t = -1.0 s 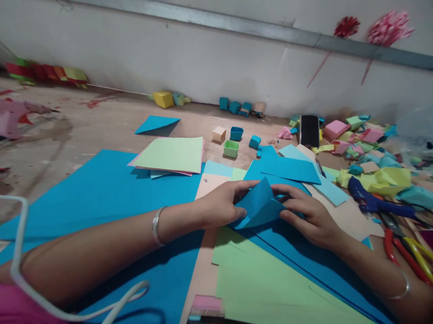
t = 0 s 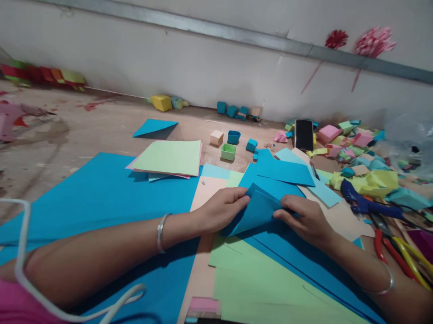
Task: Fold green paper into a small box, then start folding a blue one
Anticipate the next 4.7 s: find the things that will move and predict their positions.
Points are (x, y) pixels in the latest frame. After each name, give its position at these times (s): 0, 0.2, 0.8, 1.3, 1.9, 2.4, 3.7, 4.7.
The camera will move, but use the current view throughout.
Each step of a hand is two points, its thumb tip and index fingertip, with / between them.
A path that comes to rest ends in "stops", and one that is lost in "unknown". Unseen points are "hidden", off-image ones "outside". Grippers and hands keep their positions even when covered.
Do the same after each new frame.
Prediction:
square blue origami paper: (257, 211) (259, 211) (258, 217) (257, 222) (257, 224) (256, 221) (258, 210) (264, 213)
left hand: (252, 198)/(244, 209) (258, 205)/(241, 214) (254, 205)/(238, 213) (253, 212)/(235, 215) (255, 213)/(238, 217) (253, 210)/(235, 215) (252, 205)/(234, 215) (256, 214)/(243, 221)
right hand: (274, 213)/(285, 218) (273, 213)/(285, 221) (287, 198)/(283, 195) (243, 138)/(240, 134) (231, 142)/(232, 145) (238, 135)/(238, 139) (266, 195)/(268, 204) (274, 191)/(273, 196)

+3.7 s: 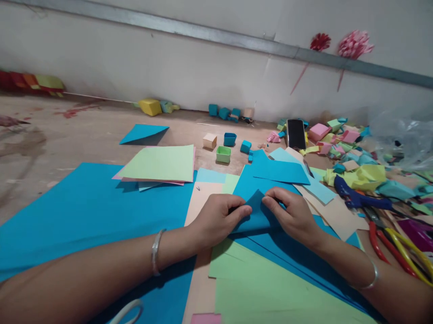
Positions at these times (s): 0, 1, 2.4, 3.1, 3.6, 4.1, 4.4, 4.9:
square blue origami paper: (257, 214) (264, 217) (270, 195) (266, 203) (262, 213) (253, 244) (250, 236) (247, 214)
left hand: (251, 209)/(233, 221) (255, 219)/(243, 227) (247, 205)/(244, 219) (251, 210)/(245, 226) (244, 219)/(248, 217) (257, 223)/(249, 226) (252, 213)/(246, 218) (243, 199)/(235, 204)
right hand: (264, 198)/(267, 207) (272, 193)/(271, 199) (289, 181)/(286, 183) (280, 185)/(280, 191) (266, 192)/(267, 198) (257, 215)/(258, 225) (257, 225)/(279, 229) (272, 209)/(273, 210)

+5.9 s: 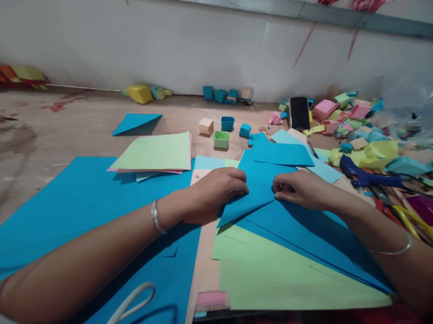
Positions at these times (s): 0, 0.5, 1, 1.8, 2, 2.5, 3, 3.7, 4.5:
square blue origami paper: (253, 193) (250, 199) (252, 198) (245, 206) (244, 210) (241, 213) (240, 214) (250, 206) (258, 197)
left hand: (246, 194)/(248, 197) (247, 209)/(254, 200) (246, 209)/(254, 201) (246, 211)/(253, 203) (248, 209)/(254, 203) (247, 210)/(253, 204) (248, 209)/(249, 205) (247, 209)/(250, 204) (246, 209)/(254, 201)
right hand: (276, 196)/(278, 196) (272, 197)/(258, 200) (277, 209)/(259, 213) (259, 238)/(239, 224) (255, 248)/(235, 228) (248, 254)/(229, 236) (241, 253)/(228, 233) (254, 235)/(244, 220) (282, 216)/(287, 190)

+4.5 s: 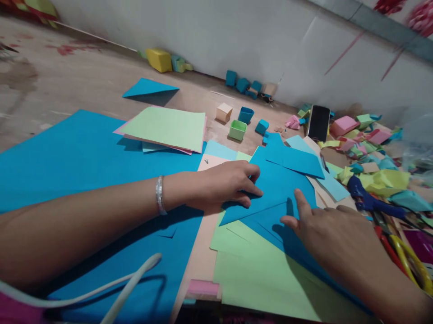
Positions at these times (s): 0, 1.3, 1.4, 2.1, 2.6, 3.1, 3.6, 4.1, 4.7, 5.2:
square blue origami paper: (265, 196) (255, 192) (257, 184) (263, 165) (264, 170) (276, 170) (270, 177) (269, 176) (270, 171) (271, 177)
left hand: (251, 205)/(259, 199) (255, 158)/(259, 157) (259, 162)/(260, 155) (254, 161)/(253, 156) (247, 168)/(254, 153) (262, 154)/(262, 165) (258, 174)/(252, 174) (251, 170)/(253, 171) (263, 169)/(253, 169) (260, 176)/(261, 175)
right hand: (283, 220)/(293, 196) (273, 198)/(271, 188) (276, 193)/(275, 188) (287, 183)/(278, 183) (300, 173)/(286, 157) (297, 168)/(298, 169) (279, 181)/(278, 173) (290, 183)/(278, 182) (283, 186)/(275, 182) (285, 183)/(280, 181)

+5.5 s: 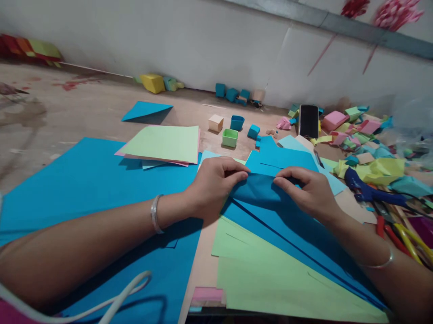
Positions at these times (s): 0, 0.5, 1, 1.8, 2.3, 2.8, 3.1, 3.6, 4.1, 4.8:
left hand: (247, 175)/(251, 176) (249, 178)/(249, 177) (242, 179)/(248, 178) (245, 187)/(257, 187) (249, 187)/(261, 186) stops
right hand: (276, 180)/(276, 184) (273, 179)/(276, 186) (273, 181)/(274, 185) (268, 180)/(272, 184) (269, 192)/(256, 193) (284, 202)/(268, 210) (285, 199)/(271, 206) (289, 196)/(268, 200) (300, 197)/(274, 197) (277, 206)/(259, 201)

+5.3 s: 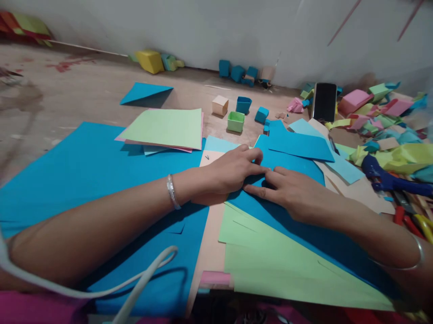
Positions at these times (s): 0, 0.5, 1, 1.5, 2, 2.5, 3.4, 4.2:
square blue origami paper: (262, 179) (266, 179) (269, 176) (267, 169) (265, 186) (259, 182) (269, 168) (265, 177)
left hand: (257, 178)/(263, 177) (256, 175)/(268, 174) (249, 167)/(276, 164) (255, 145)/(264, 142) (260, 166)/(265, 141) (248, 168)/(253, 155) (255, 161)/(260, 160) (249, 165)/(255, 165)
right hand: (272, 193)/(244, 187) (285, 195)/(255, 189) (302, 176)/(292, 164) (293, 167)/(286, 172) (297, 172)/(281, 173) (283, 190)/(278, 191) (287, 169)/(288, 169) (286, 168)/(282, 168)

